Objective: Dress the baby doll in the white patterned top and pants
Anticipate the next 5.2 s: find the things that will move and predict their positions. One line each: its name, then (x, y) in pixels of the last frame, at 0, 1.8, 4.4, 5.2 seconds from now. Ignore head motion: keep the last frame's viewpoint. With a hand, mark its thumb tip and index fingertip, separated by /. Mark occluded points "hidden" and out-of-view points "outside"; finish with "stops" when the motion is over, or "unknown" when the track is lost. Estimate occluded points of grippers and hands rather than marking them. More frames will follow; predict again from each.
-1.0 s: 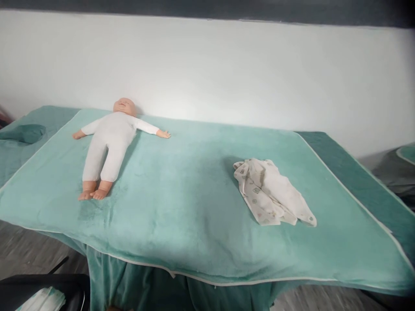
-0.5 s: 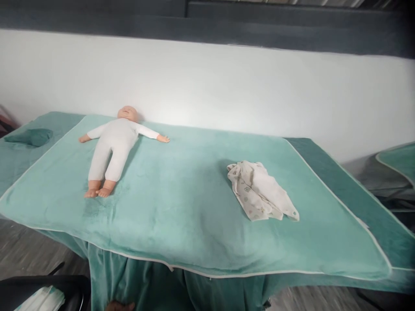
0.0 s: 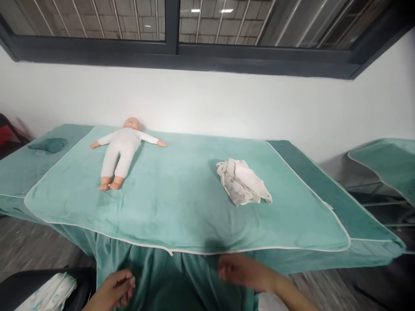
white patterned baby top: (238, 182) (238, 182) (151, 191) (181, 184)
white patterned baby pants: (261, 190) (208, 175) (249, 190) (238, 194)
left hand: (136, 277)/(132, 293) (147, 257)/(154, 247) (160, 195)/(158, 186) unknown

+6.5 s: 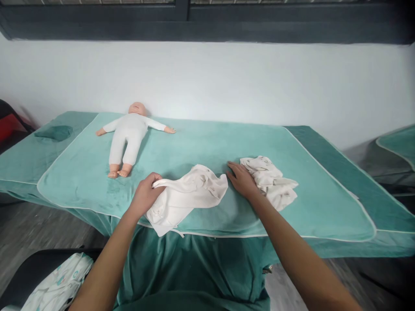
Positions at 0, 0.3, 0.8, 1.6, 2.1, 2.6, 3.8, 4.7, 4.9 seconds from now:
white patterned baby top: (187, 195) (187, 195) (190, 162) (198, 154) (190, 170) (190, 156) stops
left hand: (163, 185)/(162, 184) (169, 181)/(173, 181) (156, 150)/(161, 144) (148, 135)/(148, 128) (179, 157)/(180, 156) (181, 140)/(175, 136) (182, 149)/(177, 143) (183, 157)/(180, 150) (183, 158)/(180, 151)
right hand: (226, 172)/(225, 166) (221, 172)/(221, 162) (201, 143)/(200, 144) (247, 134)/(241, 131) (196, 155)/(196, 151) (194, 143)/(199, 136) (192, 148)/(197, 141) (196, 153)/(195, 149) (195, 158)/(194, 153)

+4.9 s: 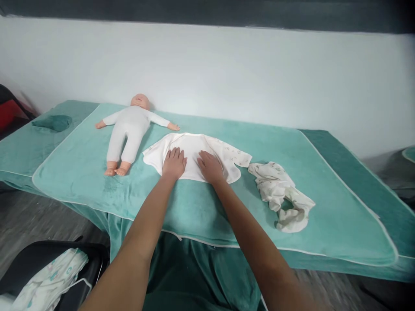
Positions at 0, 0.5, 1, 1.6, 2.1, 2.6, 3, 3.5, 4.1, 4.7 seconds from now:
left hand: (186, 158)/(183, 151) (185, 157)/(184, 150) (184, 157)/(184, 151) (184, 157)/(185, 154) (184, 157)/(184, 153) (183, 156)/(184, 153) (183, 157)/(184, 154) (183, 157)/(184, 154) (231, 183)/(233, 177) (233, 181)/(228, 187)
right hand: (199, 160)/(198, 154) (201, 182)/(200, 181) (201, 182)/(199, 184) (249, 156)/(252, 157) (256, 144)/(259, 142) (252, 150)/(254, 142) (233, 145)/(233, 138) (213, 148)/(211, 144) (224, 147)/(224, 144) (227, 150)/(223, 145)

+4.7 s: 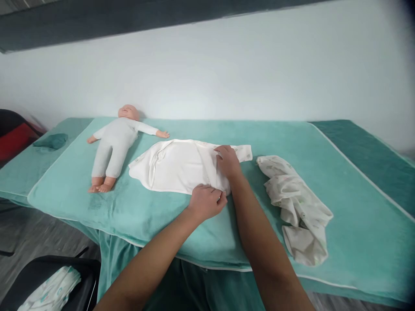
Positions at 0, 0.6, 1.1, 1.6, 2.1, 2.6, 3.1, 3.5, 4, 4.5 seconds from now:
baby doll with white cloth body: (119, 138) (119, 138) (128, 141) (131, 144) (188, 161) (186, 167) (186, 165) (189, 166) (192, 168) (183, 164)
white patterned baby top: (184, 167) (182, 172) (182, 172) (182, 172) (182, 172) (182, 172) (170, 173) stops
left hand: (223, 193)/(219, 199) (100, 167)/(90, 159) (110, 138)/(122, 143) (116, 153)/(130, 147) (176, 165)/(182, 156) (171, 161)/(175, 166) (152, 154)/(152, 153) (142, 150)/(146, 151) (141, 150)/(146, 150) (154, 153)/(158, 152)
right hand: (219, 156)/(214, 151) (144, 143)/(150, 134) (129, 119)/(141, 119) unknown

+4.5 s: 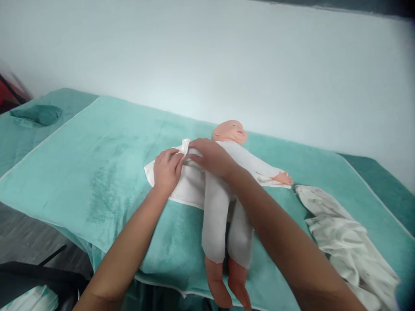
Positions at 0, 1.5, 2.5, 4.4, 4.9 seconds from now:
baby doll with white cloth body: (226, 183) (230, 188) (213, 186) (197, 171) (215, 187)
white patterned baby top: (193, 183) (225, 174) (205, 177) (258, 195) (235, 167)
left hand: (183, 158)/(184, 156) (249, 185)/(247, 178) (184, 214)/(185, 216) (240, 156)/(243, 148) (225, 137)/(230, 138)
right hand: (193, 152)/(192, 152) (236, 167)/(236, 159) (242, 169)/(236, 174) (298, 166)/(275, 160) (260, 201)/(244, 173)

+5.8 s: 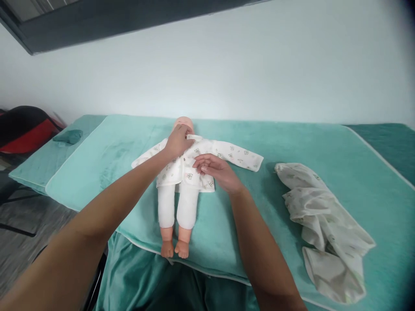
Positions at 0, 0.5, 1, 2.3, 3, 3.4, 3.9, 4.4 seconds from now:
baby doll with white cloth body: (180, 171) (180, 171) (180, 171) (185, 159) (185, 155) stops
white patterned baby top: (187, 161) (186, 159) (183, 160) (189, 148) (188, 145) stops
white patterned baby pants: (324, 226) (324, 226) (324, 226) (324, 226) (324, 226) (324, 226) (312, 212) (271, 205)
left hand: (190, 141)/(192, 135) (178, 135)/(180, 130) (145, 161)/(143, 151) (171, 149)/(173, 142) (170, 149)/(172, 146) (167, 152)/(171, 152) (161, 158)/(166, 158) (162, 167)/(159, 177)
right hand: (200, 167)/(195, 160) (201, 164)/(198, 162) (214, 156)/(213, 160) (203, 156)/(206, 156) (223, 157)/(224, 151) (227, 196)/(225, 186) (314, 250)/(333, 234) (262, 192)/(261, 190)

